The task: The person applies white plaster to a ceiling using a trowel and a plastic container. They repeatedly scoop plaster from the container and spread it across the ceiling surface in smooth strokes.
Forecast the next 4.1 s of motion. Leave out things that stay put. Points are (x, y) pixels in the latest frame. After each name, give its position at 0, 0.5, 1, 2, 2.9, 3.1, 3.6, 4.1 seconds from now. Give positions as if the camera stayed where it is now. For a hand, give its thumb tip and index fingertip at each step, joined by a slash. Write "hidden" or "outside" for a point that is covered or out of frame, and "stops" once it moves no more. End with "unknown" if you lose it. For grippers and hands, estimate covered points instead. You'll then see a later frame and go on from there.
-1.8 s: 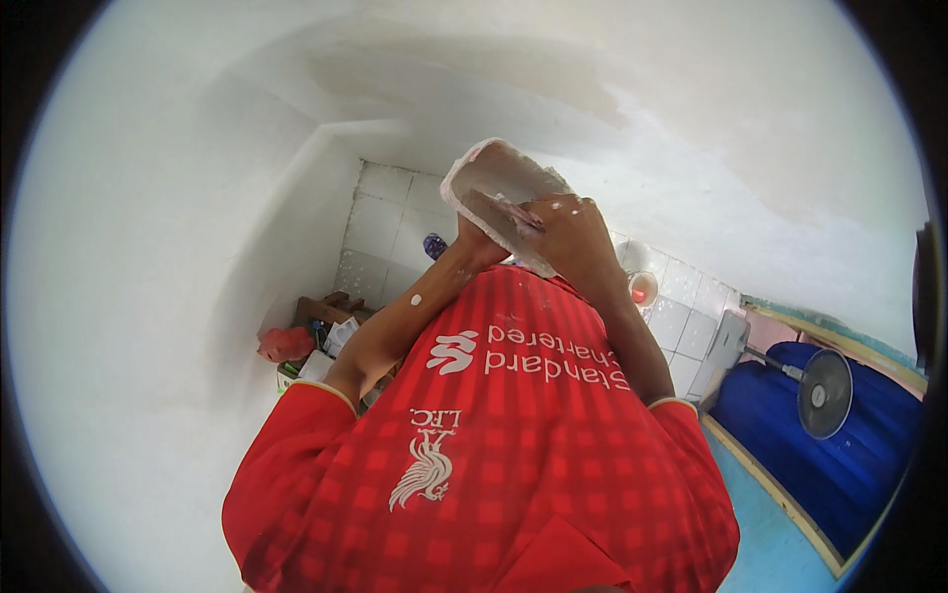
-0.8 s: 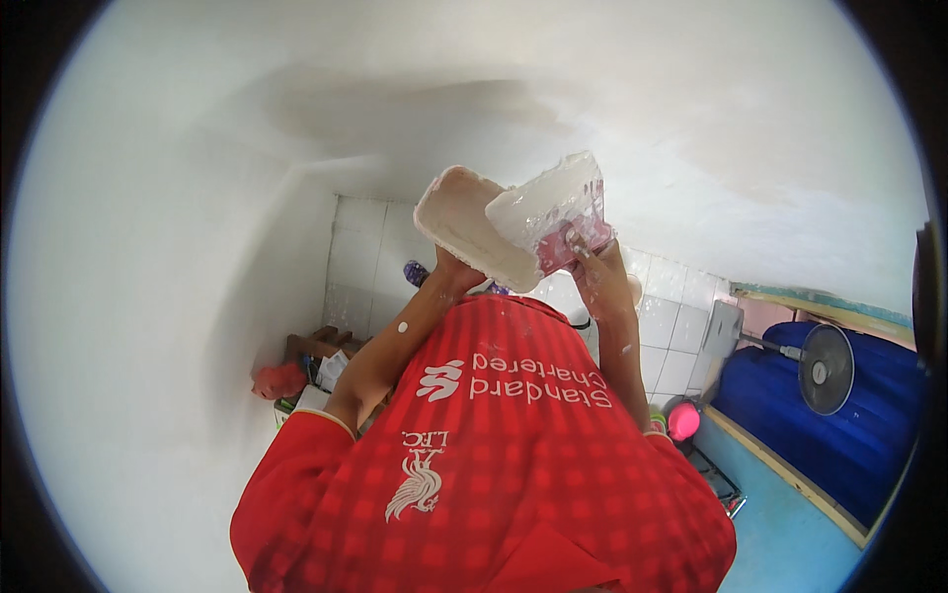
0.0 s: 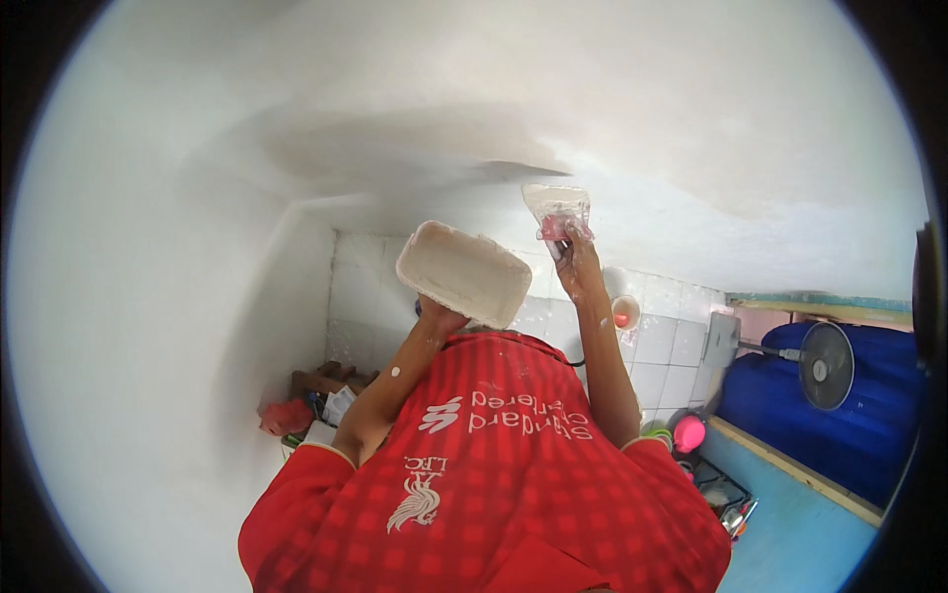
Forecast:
white plastic plaster container: (464, 274) (476, 304) (528, 299) (203, 295) (208, 305) (205, 299) (219, 298) (221, 301)
pink-handled plaster scraper: (558, 212) (597, 199) (696, 254) (276, 252) (340, 238) (398, 247) (271, 217) (355, 241)
left hand: (427, 256)/(465, 239) (444, 291)/(482, 269) (507, 314)/(536, 266) (192, 290)/(207, 277) (197, 296)/(213, 283) (194, 292)/(210, 281) (214, 302)/(232, 283) (214, 301)/(232, 283)
right hand: (569, 223)/(563, 213) (613, 201)/(604, 193) (687, 262)/(686, 254) (279, 262)/(278, 260) (341, 255)/(347, 238) (388, 250)/(394, 243) (273, 230)/(281, 221) (350, 258)/(357, 246)

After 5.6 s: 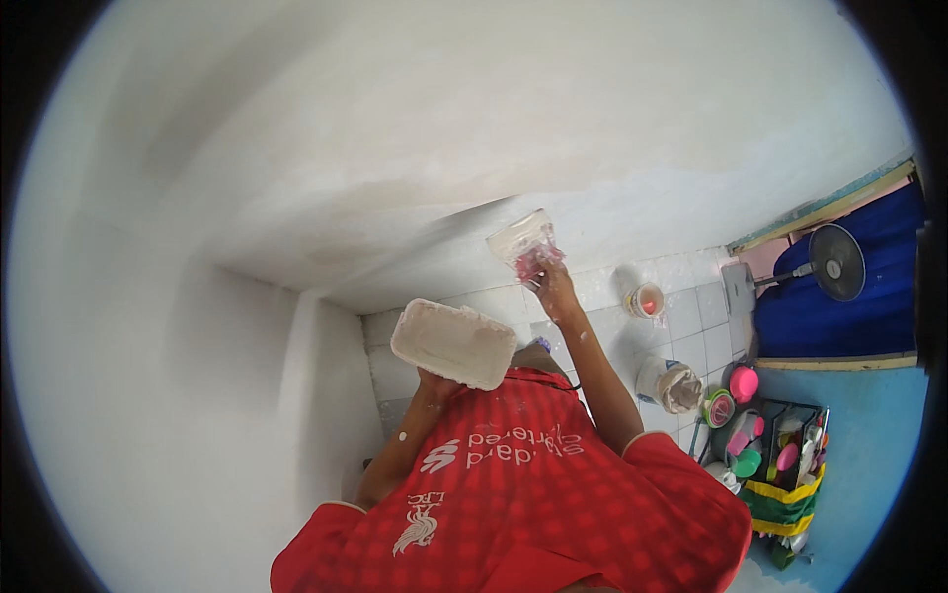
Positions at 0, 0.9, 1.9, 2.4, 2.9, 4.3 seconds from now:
white plastic plaster container: (453, 344) (470, 343) (482, 328) (479, 352) (469, 342) (647, 304)
pink-handled plaster scraper: (527, 246) (701, 171) (595, 237) (637, 160) (698, 216) (667, 309)
left hand: (432, 340)/(459, 315) (436, 335)/(474, 317) (448, 322)/(485, 304) (454, 347)/(491, 323) (423, 334)/(462, 316) (662, 307)/(658, 285)
right hand: (541, 255)/(533, 248) (706, 188)/(695, 183) (605, 251)/(597, 244) (671, 174)/(666, 169) (667, 212)/(668, 218) (678, 319)/(673, 303)

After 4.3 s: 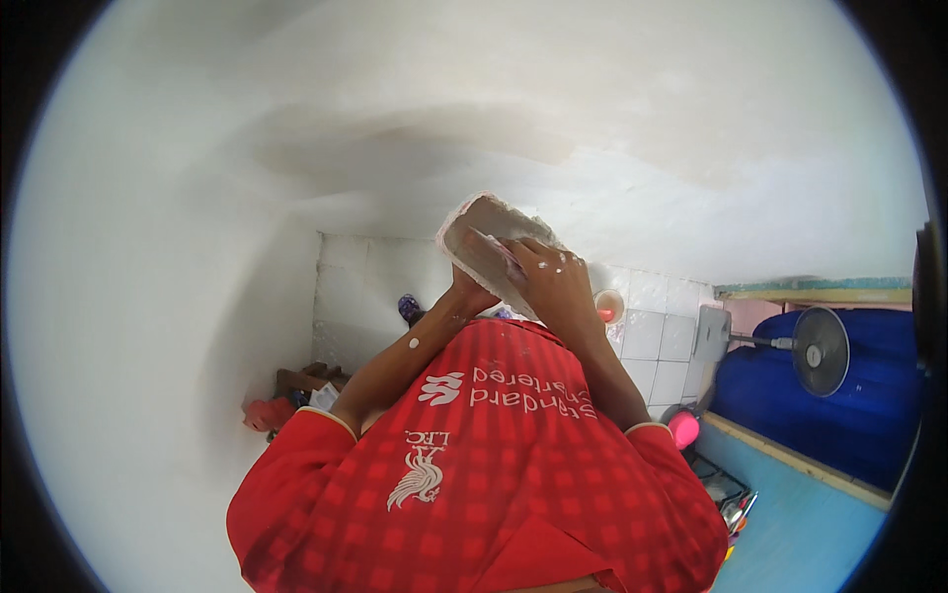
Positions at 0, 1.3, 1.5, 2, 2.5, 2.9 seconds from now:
white plastic plaster container: (495, 246) (494, 251) (489, 252) (479, 236) (487, 237) (456, 272)
pink-handled plaster scraper: (499, 249) (575, 231) (558, 241) (533, 235) (561, 227) (532, 251)
left hand: (506, 251)/(522, 231) (469, 233)/(516, 216) (447, 227)/(502, 217) (488, 254)/(510, 216) (457, 224)/(508, 205) (461, 274)/(478, 245)
right hand: (515, 266)/(510, 243) (604, 251)/(596, 248) (577, 261)/(574, 251) (557, 257)/(556, 242) (580, 241)/(573, 238) (540, 260)/(538, 253)

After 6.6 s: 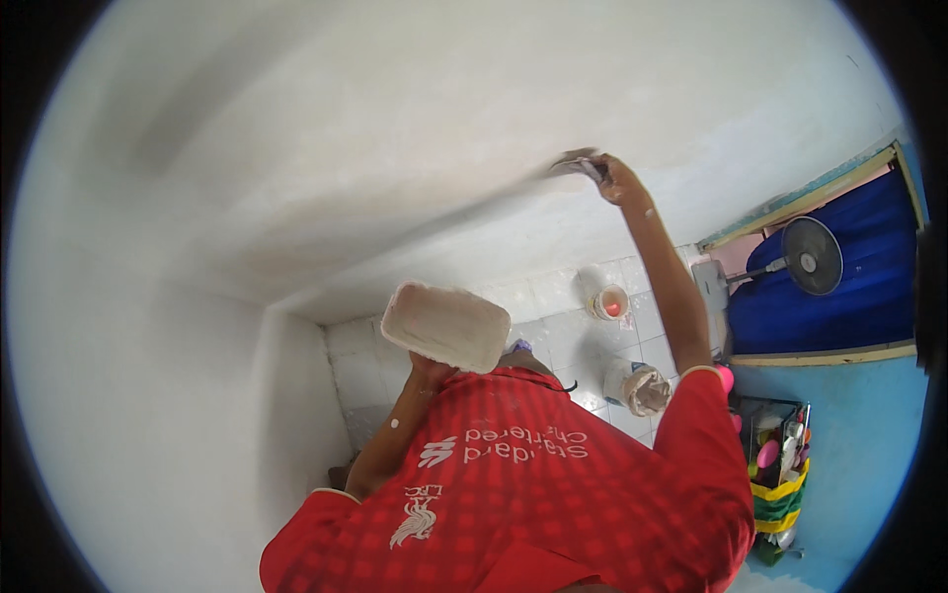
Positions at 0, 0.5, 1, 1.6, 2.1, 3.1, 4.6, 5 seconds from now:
white plastic plaster container: hidden hidden (441, 322) (445, 333) (443, 328) (461, 331) stops
pink-handled plaster scraper: (579, 165) (666, 190) (497, 210) (550, 164) (663, 192) (539, 216) (563, 211) (604, 195)
right hand: (595, 159)/(588, 160) (654, 200)/(651, 202) (505, 224)/(499, 214) (572, 153)/(559, 152) (656, 200)/(650, 196) (555, 213)/(543, 211) (571, 226)/(566, 218) (616, 195)/(608, 193)

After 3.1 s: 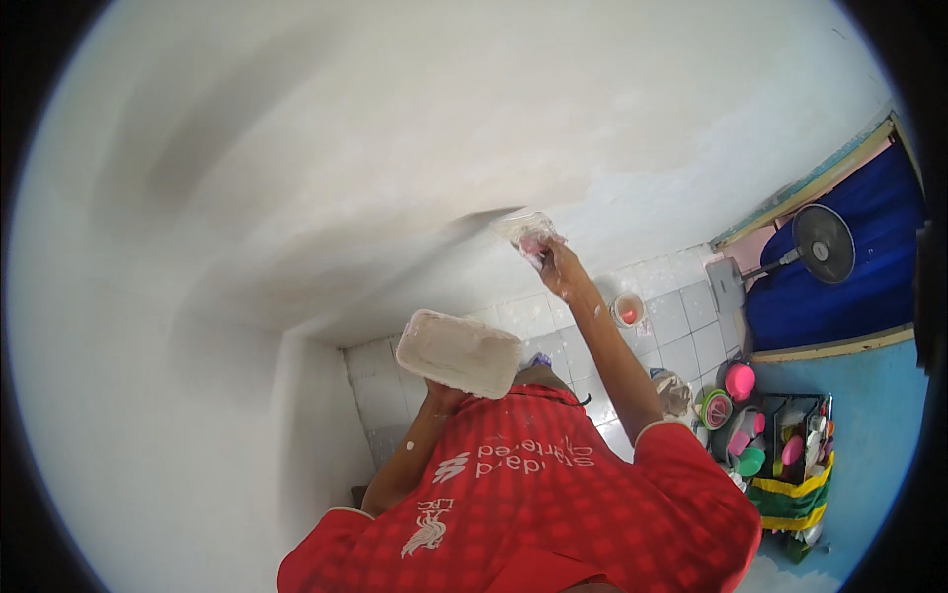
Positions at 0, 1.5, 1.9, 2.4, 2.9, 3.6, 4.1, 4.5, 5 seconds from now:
white plastic plaster container: (459, 353) (465, 354) (463, 357) (468, 352) (465, 351) (425, 346) (445, 345) (421, 364) (429, 365)
pink-handled plaster scraper: (530, 237) (551, 231) (594, 210) (718, 172) (484, 216) (421, 354) (450, 358) (434, 356) (444, 351)
left hand: (421, 341)/(460, 325) (432, 342)/(468, 325) (429, 346)/(464, 328) (435, 341)/(471, 323) (442, 340)/(469, 319) (403, 338)/(429, 326) (431, 349)/(457, 328) (427, 356)/(440, 338) (405, 357)/(428, 335)
right hand: (545, 232)/(534, 232) (559, 244)/(554, 237) (606, 208)/(598, 207) (722, 187)/(709, 181) (491, 232)/(486, 224) (440, 361)/(434, 348) (465, 362)/(463, 354) (446, 355)/(452, 348) (454, 356)/(454, 343)

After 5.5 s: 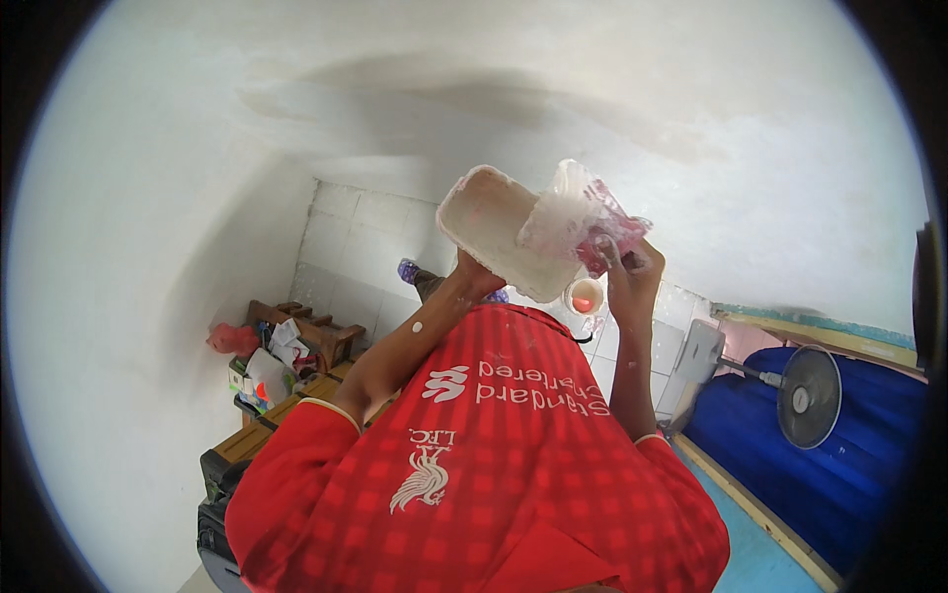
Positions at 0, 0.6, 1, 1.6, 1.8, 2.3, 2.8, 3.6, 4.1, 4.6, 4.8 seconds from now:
white plastic plaster container: (504, 233) (499, 234) (513, 228) (519, 226) (512, 246) (572, 274) hidden hidden hidden hidden hidden
pink-handled plaster scraper: (579, 218) (610, 214) (622, 183) (680, 145) (739, 195) (709, 220) (662, 213) (757, 277) (579, 171) (645, 203) (640, 187)
left hand: (470, 208)/(522, 203) (468, 216)/(511, 203) (482, 202)/(526, 197) (492, 193)/(547, 195) (473, 211)/(530, 213) (542, 235)/(591, 247) unknown
right hand: (599, 243)/(595, 233) (628, 232)/(618, 225) (630, 196)/(624, 188) (702, 145)/(687, 134) (739, 221)/(736, 206) (693, 221)/(689, 228) (665, 228)/(654, 221) (745, 278)/(744, 273) (575, 191)/(568, 177) (654, 215)/(642, 207) (646, 195)/(637, 186)

